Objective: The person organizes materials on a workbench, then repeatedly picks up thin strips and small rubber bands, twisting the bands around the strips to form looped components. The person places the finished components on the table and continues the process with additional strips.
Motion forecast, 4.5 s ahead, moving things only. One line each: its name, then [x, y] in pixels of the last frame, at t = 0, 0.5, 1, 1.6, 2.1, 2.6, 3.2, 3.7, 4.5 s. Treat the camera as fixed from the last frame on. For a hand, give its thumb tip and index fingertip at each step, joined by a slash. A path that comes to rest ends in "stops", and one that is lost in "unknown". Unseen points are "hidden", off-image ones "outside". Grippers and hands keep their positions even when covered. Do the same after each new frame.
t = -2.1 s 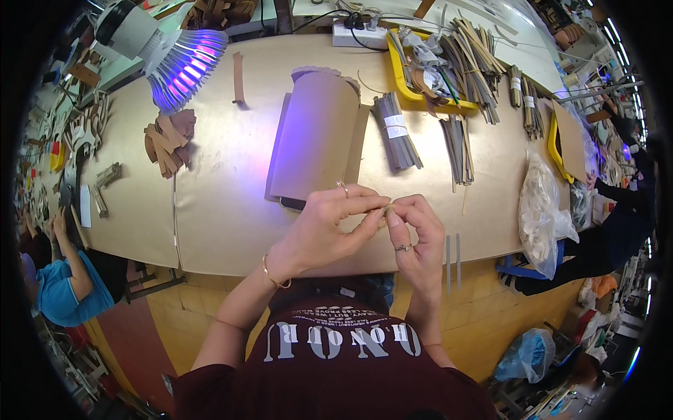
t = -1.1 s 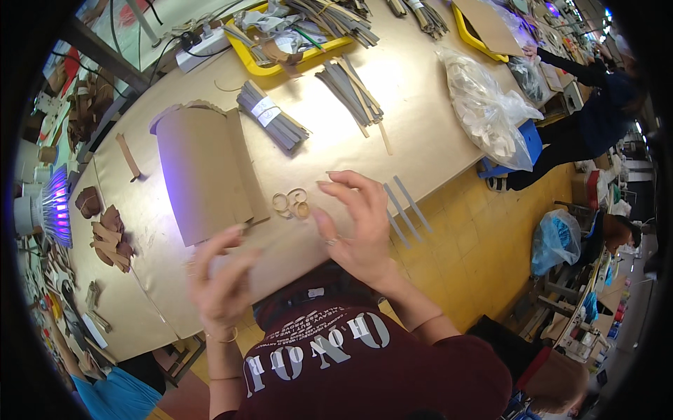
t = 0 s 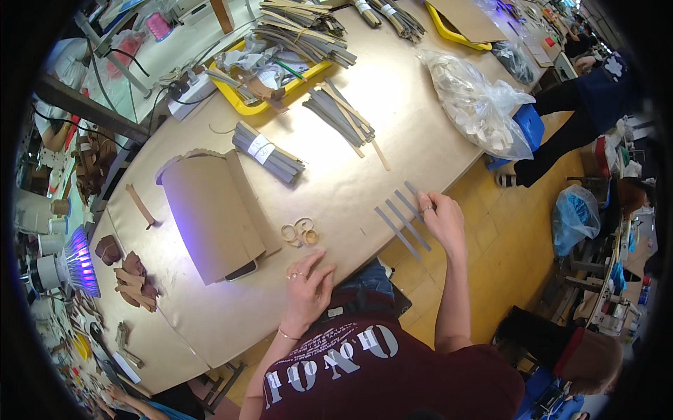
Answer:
thin gray strip: [419, 198] [423, 207] [421, 215] stops
thin gray strip: hidden hidden hidden [352, 126] [262, 232] [259, 234] [248, 217] [205, 216] [213, 225]
left hand: [330, 275]/[331, 267] [333, 275]/[333, 268] [337, 273]/[335, 267] [333, 273]/[330, 260] [230, 233]/[226, 216] [223, 232]/[222, 222] [213, 225]/[210, 215] [222, 238]/[210, 230] [221, 242]/[207, 230]
right hand: [423, 193]/[428, 210] [425, 196]/[444, 213] [356, 113]/[365, 109] [347, 145]/[346, 147] [286, 232]/[291, 231] [284, 238]/[289, 236] [278, 210]/[285, 199] [233, 244]/[224, 234] [222, 240]/[224, 230]

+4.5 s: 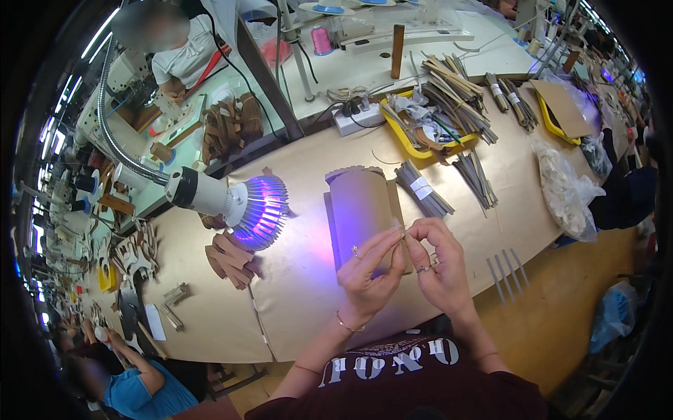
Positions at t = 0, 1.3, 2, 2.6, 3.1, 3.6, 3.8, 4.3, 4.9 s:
thin gray strip: [401, 230] [406, 225] [419, 230] [424, 245] [298, 223] [408, 273] [401, 275] [524, 235] [521, 258]
curled tan backing paper: hidden hidden hidden hidden [282, 238] [401, 257] [393, 270] [360, 257] [419, 270]
left hand: [397, 246]/[397, 231] [416, 252]/[419, 239] [418, 250]/[421, 238] [416, 250]/[417, 240] [264, 246]/[266, 241] [385, 274]/[390, 275] [373, 285]/[383, 283] [339, 269]/[342, 264] [412, 279]/[414, 274]
right hand: [408, 243]/[408, 237] [429, 252]/[429, 247] [431, 249]/[432, 247] [428, 252]/[428, 244] [446, 261]/[448, 253] [403, 278]/[416, 220] [405, 282]/[400, 262] [529, 259]/[529, 236] [524, 274]/[521, 254]

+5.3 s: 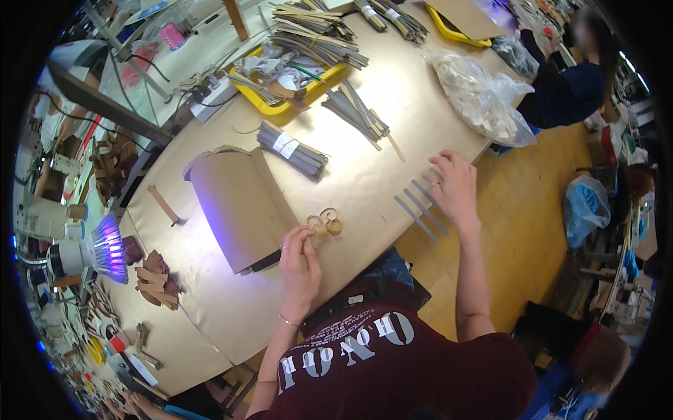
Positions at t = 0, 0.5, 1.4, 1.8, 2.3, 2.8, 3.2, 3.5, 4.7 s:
thin gray strip: hidden hidden hidden hidden [348, 103] [358, 93] [317, 185] [283, 206] [390, 133]
curved brown cardboard sheets: [240, 209] [240, 209] [209, 218] [192, 231] stops
gray strip bundle with white band: [288, 148] [288, 148] [288, 148] [288, 148] [288, 148] [288, 148] [288, 148] [288, 148] [237, 149]
curled tan backing paper: [314, 230] [321, 199] stops
left hand: [311, 244]/[311, 230] [341, 258]/[329, 236] [250, 226]/[242, 215] [263, 252]/[244, 228] [227, 268]/[221, 249] [315, 272]/[301, 255] [289, 207]/[286, 187] [267, 210]/[266, 201] [282, 169]/[270, 156]
right hand: [432, 175]/[435, 159] [350, 117]/[374, 104] [348, 117]/[363, 111] [344, 114]/[361, 110] [344, 114]/[359, 113] [362, 100]/[367, 103] [332, 195]/[328, 205] [306, 221]/[304, 211] [404, 149]/[412, 158]

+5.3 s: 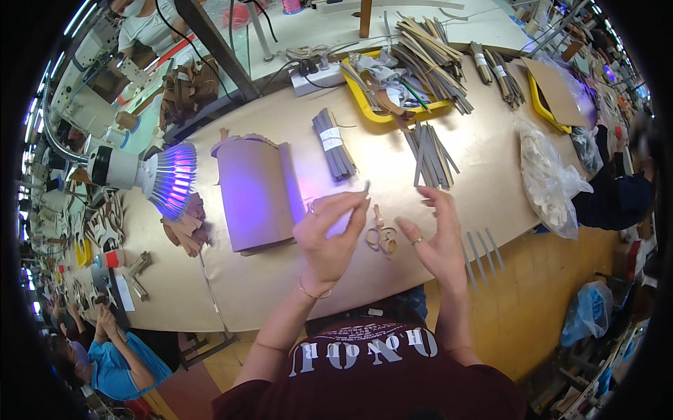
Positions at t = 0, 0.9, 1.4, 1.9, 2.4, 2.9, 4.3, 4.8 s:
thin gray strip: [366, 190] [366, 214] [389, 233] [367, 224] [274, 246] [404, 226] [503, 249] [503, 249]
curled tan backing paper: hidden hidden hidden [374, 230] [369, 235] [352, 237] stops
left hand: [364, 204]/[358, 187] [376, 241]/[386, 230] [379, 245]/[389, 228] [353, 225]/[358, 214] [238, 234]/[242, 216] [393, 285]/[404, 276] [393, 277]/[399, 263] [392, 273]/[396, 260]
right hand: [406, 210]/[412, 205] [397, 245]/[395, 242] [394, 241]/[394, 235] [383, 240]/[383, 235] [385, 237]/[399, 243] [408, 236]/[395, 241] [472, 190]/[477, 194] [447, 158]/[449, 163]

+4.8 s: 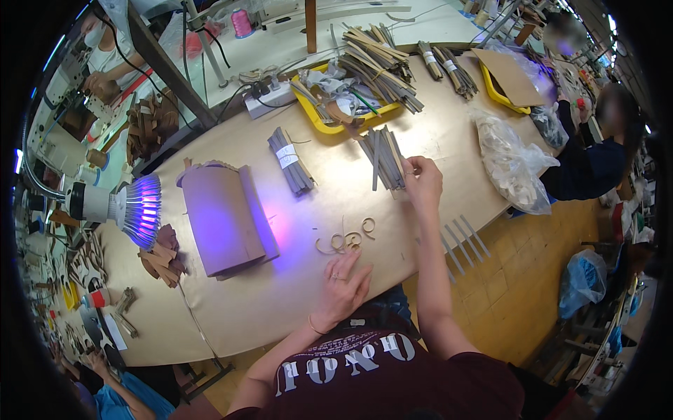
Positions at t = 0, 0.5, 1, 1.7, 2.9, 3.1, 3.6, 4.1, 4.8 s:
thin gray strip: [401, 155] [344, 244] [298, 222] [302, 221] [329, 246] [330, 230] [327, 225] [338, 218] [322, 254]
left hand: [367, 279]/[368, 266] [332, 247]/[327, 228] [330, 256]/[332, 244] unknown
right hand: [404, 158]/[407, 163] [350, 248]/[353, 245] [347, 258]/[346, 251] [349, 255]/[348, 253] [338, 258]/[337, 251] [338, 260]/[338, 250] [345, 255]/[343, 250] [339, 255]/[339, 244] [339, 282]/[341, 256]

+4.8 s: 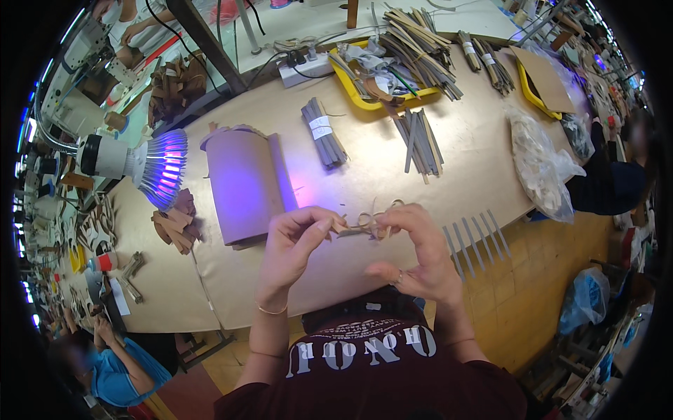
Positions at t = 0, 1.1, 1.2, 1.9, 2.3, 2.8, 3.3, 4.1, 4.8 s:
thin gray strip: [354, 231] [498, 221] [497, 221] [506, 226] stops
thin gray strip: hidden hidden hidden hidden hidden hidden [425, 139] [346, 229] [324, 200]
curled tan backing paper: [341, 226] [343, 240] [344, 242] [336, 218] stops
left hand: [330, 219]/[341, 224] [329, 238]/[336, 242] [332, 240]/[338, 244] [318, 233]/[314, 227] [331, 240]/[328, 231] [339, 240]/[336, 229] [343, 240]/[341, 231] [339, 225]/[341, 211] [348, 239]/[352, 229]
right hand: [368, 262]/[373, 235] [496, 209]/[500, 208] [494, 209]/[499, 209] [428, 146]/[435, 149] [416, 137]/[420, 145] [401, 153]/[417, 152] [425, 147]/[427, 145] [365, 233]/[360, 236] [369, 248]/[367, 243]

